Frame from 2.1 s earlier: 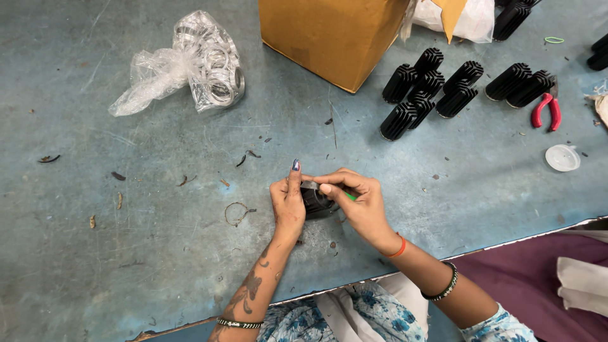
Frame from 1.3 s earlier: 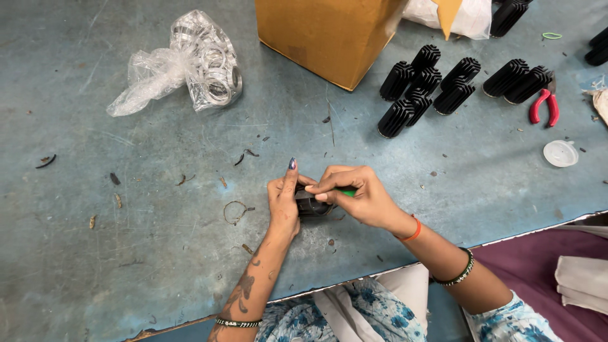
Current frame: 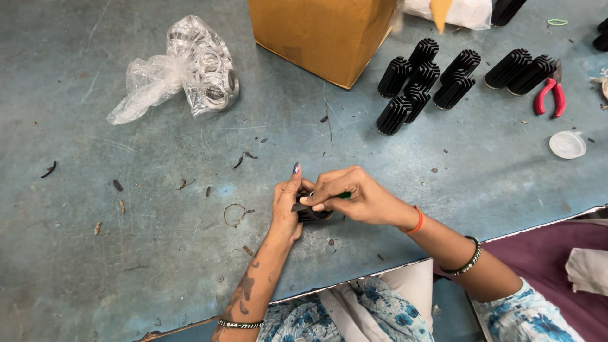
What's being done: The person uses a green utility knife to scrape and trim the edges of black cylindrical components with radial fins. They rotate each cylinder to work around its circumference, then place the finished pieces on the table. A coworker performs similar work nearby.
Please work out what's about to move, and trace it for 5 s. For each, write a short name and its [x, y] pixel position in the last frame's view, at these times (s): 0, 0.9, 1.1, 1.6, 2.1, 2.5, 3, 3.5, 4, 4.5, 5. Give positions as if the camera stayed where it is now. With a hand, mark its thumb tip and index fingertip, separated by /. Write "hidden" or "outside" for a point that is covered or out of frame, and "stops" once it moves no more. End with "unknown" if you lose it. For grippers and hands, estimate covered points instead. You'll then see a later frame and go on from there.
left hand: [295, 168]/[313, 192] [293, 166]/[311, 187] [296, 167]/[313, 189] [301, 170]/[319, 196] [307, 175]/[322, 198] [306, 177]/[320, 192] [307, 172]/[315, 198] stops
right hand: [324, 206]/[306, 203] [318, 200]/[309, 194] [318, 201]/[305, 196] [325, 213]/[309, 211] [330, 220]/[313, 223] [326, 221]/[311, 222] [329, 228]/[319, 234] [322, 218]/[307, 219] [325, 226]/[312, 231] [323, 217]/[309, 215] [326, 220]/[311, 223]

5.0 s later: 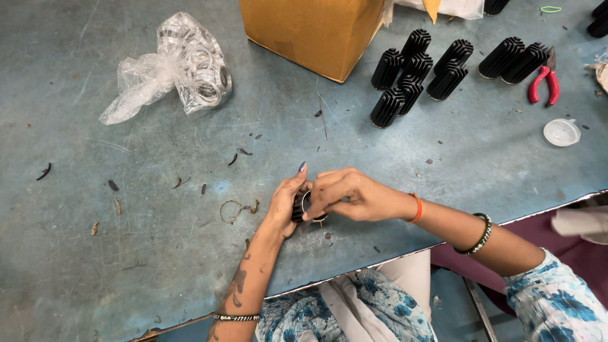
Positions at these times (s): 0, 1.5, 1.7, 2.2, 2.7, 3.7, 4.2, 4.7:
black finned cylinder: [306, 207] [330, 187] stops
green utility knife: [340, 199] [370, 184] stops
left hand: [300, 166]/[314, 191] [329, 182]/[325, 170] [329, 182]/[326, 170] [329, 183]/[325, 169] [329, 183]/[324, 168] [328, 179]/[323, 169] [327, 178]/[323, 169] [325, 173]/[322, 168]
right hand: [321, 214]/[306, 217] [352, 181]/[350, 176] [350, 183]/[349, 182] [351, 182]/[350, 180] [350, 184]/[348, 184] [350, 179]/[350, 178] [349, 184]/[349, 183] [352, 179]/[351, 177]

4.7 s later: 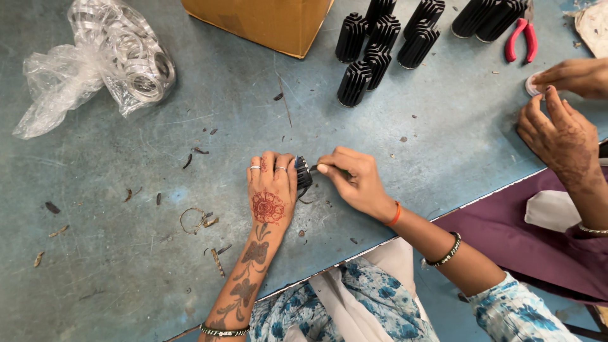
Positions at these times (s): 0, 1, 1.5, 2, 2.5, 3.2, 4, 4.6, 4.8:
black finned cylinder: [300, 174] [292, 176] [290, 181] [277, 174] [297, 179] stops
green utility knife: [339, 171] [319, 167] [323, 168] [324, 186] [336, 174] stops
left hand: [294, 163]/[291, 158] [269, 161]/[279, 162] [269, 163]/[284, 167] [259, 162]/[273, 162] [287, 164]/[288, 163] stops
right hand: [323, 167]/[322, 166] [301, 163]/[292, 167] [303, 166]/[296, 174] [308, 191]/[306, 197] [315, 169]/[316, 168] [320, 172]/[319, 171] stops

